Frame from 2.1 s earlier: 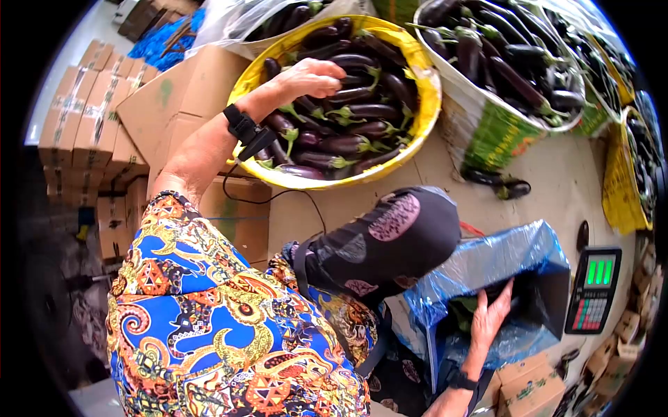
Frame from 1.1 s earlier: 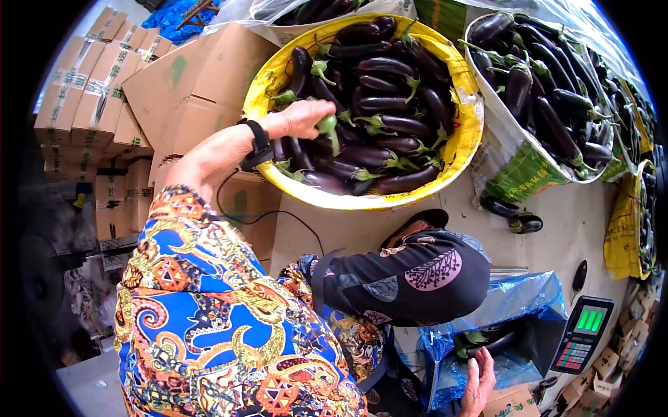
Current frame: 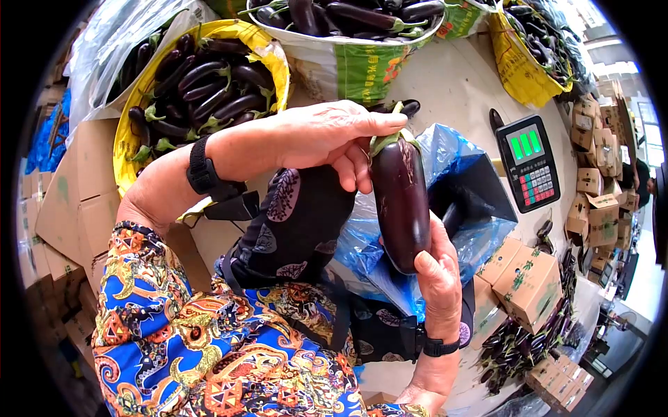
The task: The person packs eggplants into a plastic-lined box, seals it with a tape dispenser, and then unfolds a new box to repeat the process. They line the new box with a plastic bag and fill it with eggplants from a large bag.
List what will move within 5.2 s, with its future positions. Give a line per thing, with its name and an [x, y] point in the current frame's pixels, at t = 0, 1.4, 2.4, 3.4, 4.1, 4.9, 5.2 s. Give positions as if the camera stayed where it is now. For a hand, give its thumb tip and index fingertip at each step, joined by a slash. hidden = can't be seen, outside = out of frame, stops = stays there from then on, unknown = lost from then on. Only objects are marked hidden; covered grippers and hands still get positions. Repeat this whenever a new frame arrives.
plump purple eggplant with a scuffed skin: [401, 200] [434, 252] [420, 267] [437, 273] [424, 278] [433, 266] [429, 269]
plump purple eggplant with a green stem: [226, 152] [226, 152] [226, 152] [225, 155] [215, 133] [405, 246] [406, 249]
left hand: [405, 115]/[392, 166] [260, 132]/[266, 131] [175, 160]/[178, 159] [210, 182]/[214, 167] [231, 135]/[225, 119] [437, 246]/[441, 210] [433, 246]/[436, 216]
right hand: [423, 253]/[416, 203] [446, 247]/[443, 234] [433, 260]/[430, 241] [457, 244]/[470, 237] [454, 246]/[465, 236] [458, 233]/[461, 235] [458, 231]/[459, 235]

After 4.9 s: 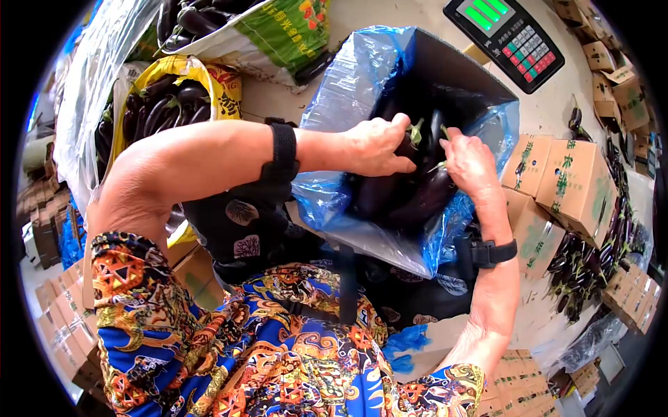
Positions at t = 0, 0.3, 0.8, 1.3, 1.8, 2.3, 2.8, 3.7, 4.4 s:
plump purple eggplant with a scuffed skin: [428, 195] [423, 200] [426, 198] [470, 211] [467, 207] [461, 202] [465, 192] [447, 193] [428, 187]
plump purple eggplant with a green stem: [380, 182] [385, 185] [387, 194] [392, 187] hidden hidden hidden hidden hidden
left hand: [413, 167]/[403, 122] [411, 170]/[404, 133] [408, 189]/[397, 156] [409, 171]/[408, 149] [424, 248]/[441, 199] [418, 239]/[439, 182] [422, 231]/[453, 169] [416, 217]/[451, 201] [428, 186]/[437, 157]
right hand: [446, 143]/[453, 145] [443, 141]/[450, 146] [436, 149]/[448, 145] [537, 160]/[526, 159] [532, 167]/[515, 163] [505, 199]/[501, 164] [502, 206]/[506, 151] [500, 178]/[478, 147] [457, 167]/[461, 136]

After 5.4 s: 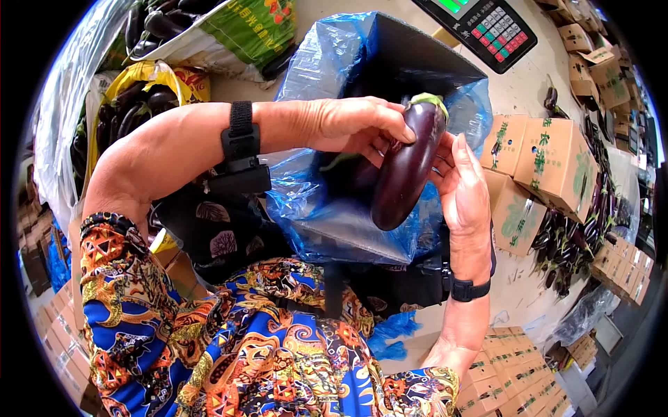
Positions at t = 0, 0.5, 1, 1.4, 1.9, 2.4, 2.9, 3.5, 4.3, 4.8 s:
plump purple eggplant with a scuffed skin: [408, 163] [416, 160] [439, 174] [476, 203] hidden hidden hidden hidden hidden hidden
plump purple eggplant with a green stem: hidden hidden [387, 178] [377, 171] [375, 180] [390, 180] [384, 166] [405, 152] [450, 163] [429, 173]
left hand: [410, 136]/[425, 138] [407, 136]/[428, 133] [423, 133]/[429, 134] [377, 161]/[393, 143] [382, 173]/[398, 141] [416, 153]/[402, 131] [417, 155]/[431, 127] [433, 84]/[423, 108] [427, 176]/[441, 146] [400, 191]/[420, 152]
right hand: [464, 136]/[433, 130] [431, 176]/[433, 143] [474, 176]/[446, 143] [504, 207]/[480, 173] [523, 187]/[512, 170] [436, 157]/[438, 141] [423, 159]/[436, 138] [471, 164]/[455, 139] [509, 185]/[490, 160] [487, 182]/[475, 155]

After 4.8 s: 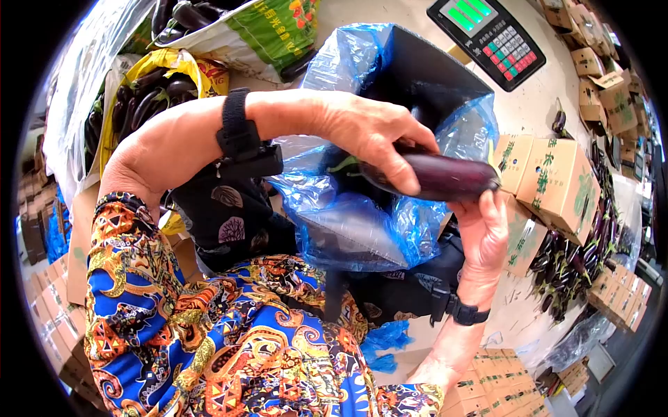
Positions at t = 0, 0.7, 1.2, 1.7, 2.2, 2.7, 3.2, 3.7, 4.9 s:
plump purple eggplant with a green stem: [434, 176] [365, 203] [367, 203] [368, 201] [368, 202] [372, 203] [372, 201] [372, 199] [339, 194]
left hand: [406, 190]/[427, 159] [333, 206]/[357, 178] [334, 207]/[361, 183] [348, 202]/[363, 190] [338, 204]/[350, 191] [343, 210]/[350, 193] [344, 207]/[354, 190] [352, 201]/[360, 185] [204, 29]/[231, 16]
right hand: [490, 191]/[479, 166] [428, 204]/[429, 188] [415, 208]/[417, 194] [392, 213]/[392, 198] [412, 203]/[415, 186] [411, 193]/[418, 178] [389, 177]/[380, 166] [394, 175]/[384, 164] [424, 221]/[422, 208]

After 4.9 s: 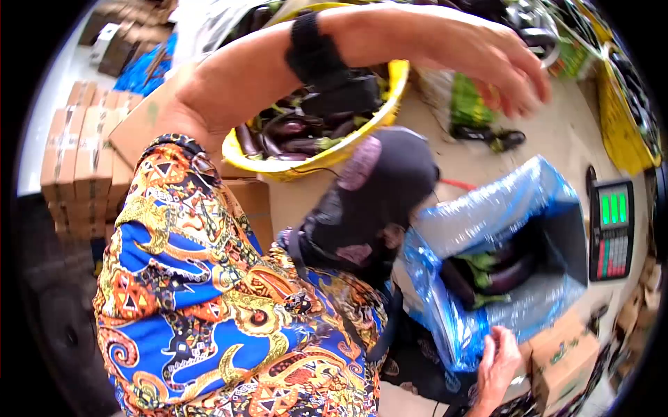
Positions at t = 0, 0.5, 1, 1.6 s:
dark purple eggplant with a long green stem: hidden [306, 148] [306, 146] [341, 144]
left hand: [527, 120]/[529, 112] [294, 148]/[305, 130] [306, 148]/[315, 138] [304, 141]/[308, 134]
right hand: [488, 341]/[494, 332] [471, 327]/[473, 317] [474, 312]/[480, 299] [478, 283]/[482, 268]

